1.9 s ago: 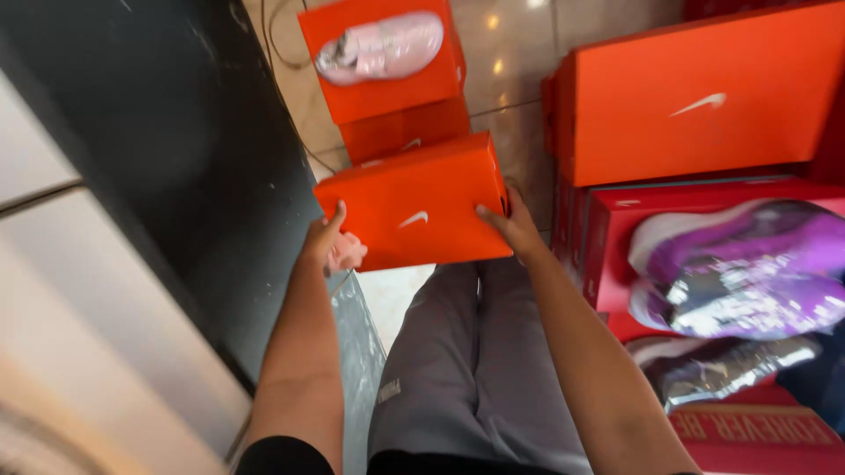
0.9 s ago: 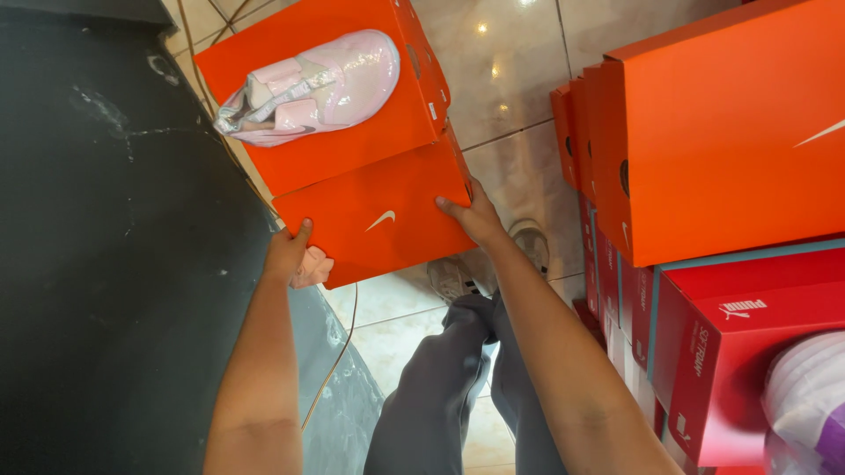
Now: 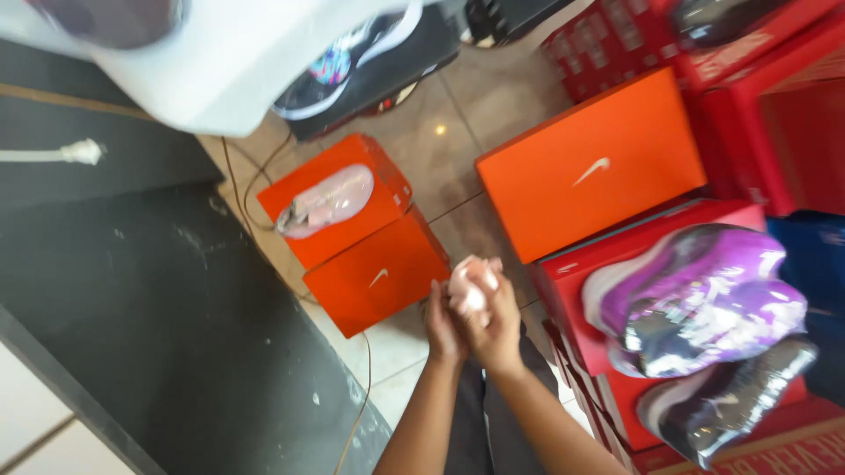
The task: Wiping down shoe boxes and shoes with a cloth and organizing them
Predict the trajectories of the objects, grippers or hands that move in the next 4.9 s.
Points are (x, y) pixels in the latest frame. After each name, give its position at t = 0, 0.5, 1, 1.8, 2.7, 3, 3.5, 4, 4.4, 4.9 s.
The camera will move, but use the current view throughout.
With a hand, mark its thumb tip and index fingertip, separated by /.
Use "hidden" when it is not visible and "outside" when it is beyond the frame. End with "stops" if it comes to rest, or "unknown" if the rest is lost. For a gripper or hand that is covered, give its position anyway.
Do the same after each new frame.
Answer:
orange Nike shoe box: (591, 168) (605, 127) (599, 123) outside outside outside outside outside outside outside
pink cloth: (471, 285) (661, 105) (690, 102) outside outside outside outside outside outside outside
left hand: (430, 284)/(454, 295) (556, 145)/(508, 160) (523, 163)/(488, 165) outside outside outside outside outside outside outside
right hand: (453, 306)/(467, 273) (649, 91)/(684, 62) (670, 85)/(681, 68) outside outside outside outside outside outside outside

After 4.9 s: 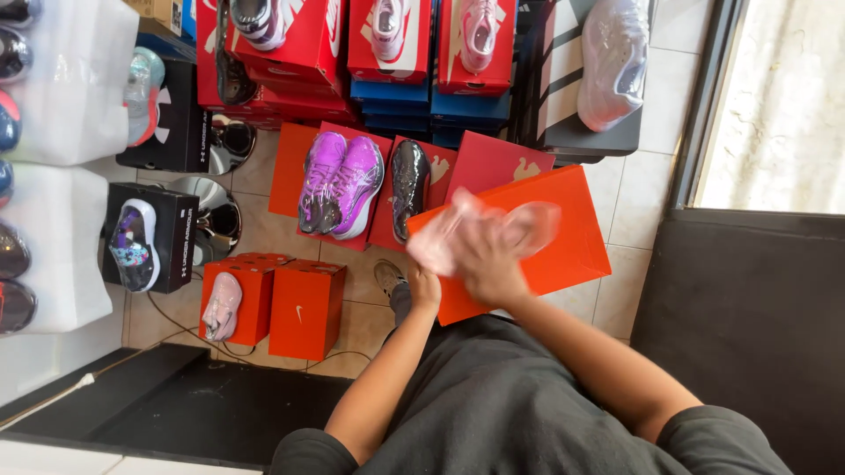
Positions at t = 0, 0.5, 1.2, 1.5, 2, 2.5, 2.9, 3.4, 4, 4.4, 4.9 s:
orange Nike shoe box: (510, 245) (520, 243) (529, 240) (534, 233) (516, 209) (508, 197) (498, 202) (493, 197) (488, 213) (479, 217) (545, 225)
pink cloth: (475, 231) (493, 233) (606, 208) (628, 235) (548, 251) (557, 215) (541, 283) (495, 287) (475, 254) (406, 230) (585, 216)
left hand: (418, 242)/(410, 229) (433, 240)/(414, 229) (467, 237)/(429, 229) (470, 252)/(427, 235) (492, 212)/(459, 174) (482, 212)/(448, 180) (479, 225)/(434, 207) (473, 222)/(428, 206) (479, 254)/(473, 236) (411, 230)/(405, 225) (579, 257)/(593, 231)
right hand: (474, 264)/(460, 238) (492, 271)/(473, 245) (604, 229)/(607, 204) (637, 233)/(637, 226) (547, 257)/(557, 245) (552, 236)/(560, 218) (524, 286)/(530, 281) (485, 291)/(499, 286) (493, 265)/(486, 240) (507, 238)/(541, 199) (655, 288)/(635, 218)

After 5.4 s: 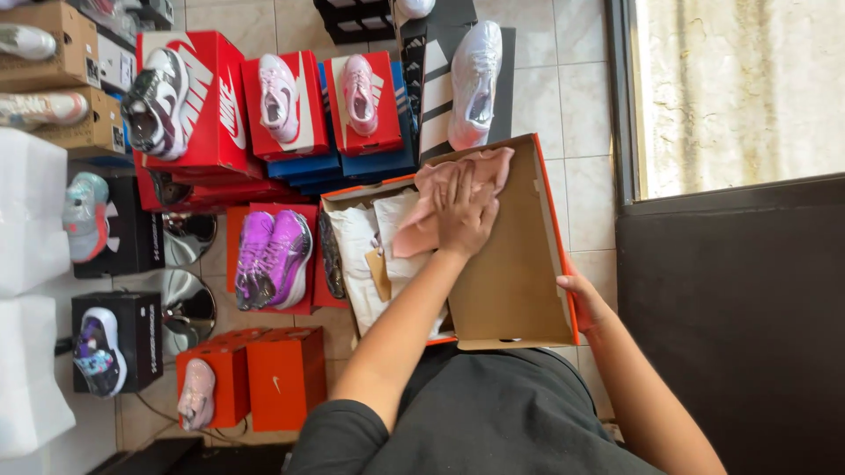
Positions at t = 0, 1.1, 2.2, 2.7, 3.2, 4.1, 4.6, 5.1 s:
orange Nike shoe box: (452, 251) (459, 236) (437, 248) (423, 231) (389, 260) (289, 417) (297, 423) (295, 420)
pink cloth: (449, 195) (480, 169) (378, 296) (413, 356) (381, 378) outside outside (283, 472)
left hand: (497, 209)/(497, 193) (535, 191)/(540, 167) (372, 302)/(380, 290) (411, 318)/(402, 315) (347, 341)/(347, 341) outside/(280, 473) (273, 456)/(286, 459) (271, 456)/(282, 462)
right hand: (563, 282)/(563, 248) (582, 266)/(560, 240) (498, 289)/(502, 226) (415, 190)/(408, 145) (394, 209)/(408, 172) (275, 413)/(277, 374) (271, 417)/(288, 380) (282, 406)/(294, 378)

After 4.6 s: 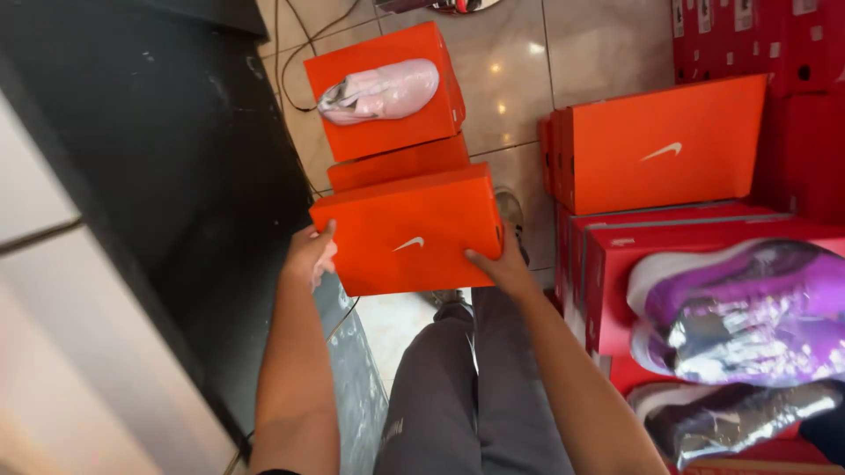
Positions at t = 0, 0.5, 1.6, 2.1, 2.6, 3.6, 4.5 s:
orange Nike shoe box: (409, 235) (382, 203) (419, 209) stops
orange Nike shoe box: (663, 148) (663, 148) (663, 148) (682, 118) (656, 133) outside outside
pink cloth: (323, 261) (307, 231) (337, 234) (593, 182) (581, 178) outside outside
left hand: (331, 215)/(329, 228) (312, 194)/(312, 214) (325, 223)/(325, 216) (617, 133)/(567, 133) (606, 126)/(560, 132) outside outside
right hand: (459, 244)/(495, 211) (423, 199)/(452, 178) (465, 189)/(493, 152) (725, 98)/(751, 83) (688, 121)/(709, 118) outside outside

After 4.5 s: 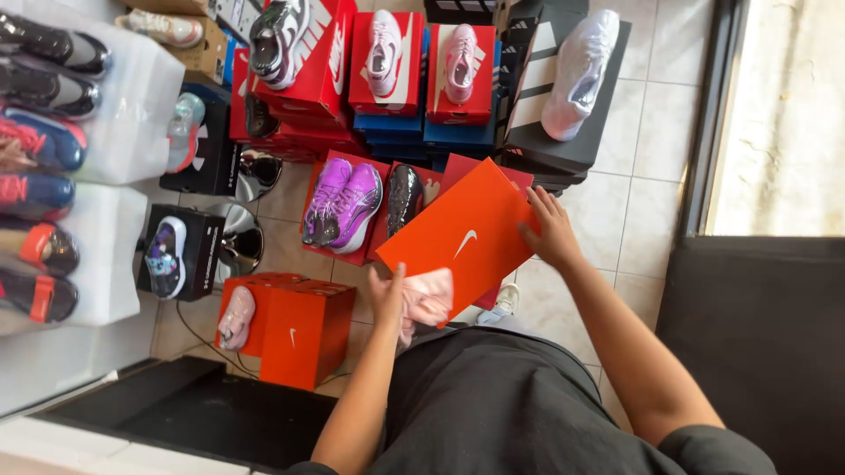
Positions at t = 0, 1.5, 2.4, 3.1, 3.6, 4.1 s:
pink cloth: (425, 298) (472, 213) (493, 143) (468, 162) (460, 173) (491, 167)
left hand: (404, 261)/(378, 268) (395, 236)/(377, 235) (413, 229)/(377, 238) (410, 231)/(372, 238) (396, 235)/(374, 237) (392, 233)/(373, 237)
right hand: (520, 227)/(523, 191) (455, 227)/(460, 197) (415, 194)/(450, 177) (428, 181)/(435, 171) (443, 202)/(432, 178) (468, 177)/(484, 158)

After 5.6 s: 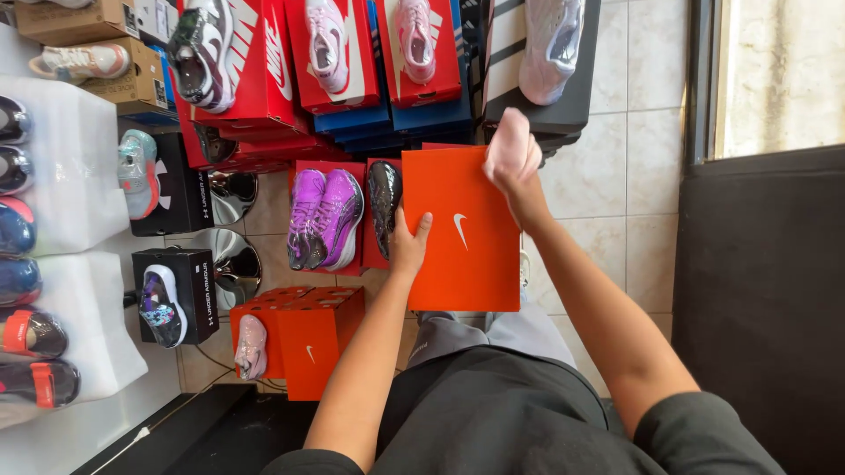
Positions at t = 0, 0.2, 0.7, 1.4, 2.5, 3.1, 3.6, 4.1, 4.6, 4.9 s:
orange Nike shoe box: (461, 230) (459, 223) (456, 218) (461, 216) (471, 227) (450, 210) (448, 218) (395, 213) (372, 208) (379, 205)
pink cloth: (511, 148) (508, 245) (500, 200) (545, 168) (544, 227) (508, 200) (507, 242) (379, 258) (338, 232) (311, 191)
left hand: (429, 210)/(405, 196) (428, 209)/(404, 195) (421, 210)/(401, 206) (452, 221)/(429, 186) (436, 229)/(408, 202) (421, 230)/(397, 224) (411, 242)/(386, 221) (323, 272)/(293, 231) (281, 264)/(275, 235) (297, 266)/(287, 239)
right hand: (490, 169)/(510, 148) (490, 262)/(501, 256) (491, 223)/(507, 214) (530, 193)/(541, 176) (546, 219)/(533, 226) (496, 212)/(503, 201) (504, 242)/(500, 236) (369, 277)/(348, 248) (334, 262)/(310, 239) (296, 230)/(271, 203)

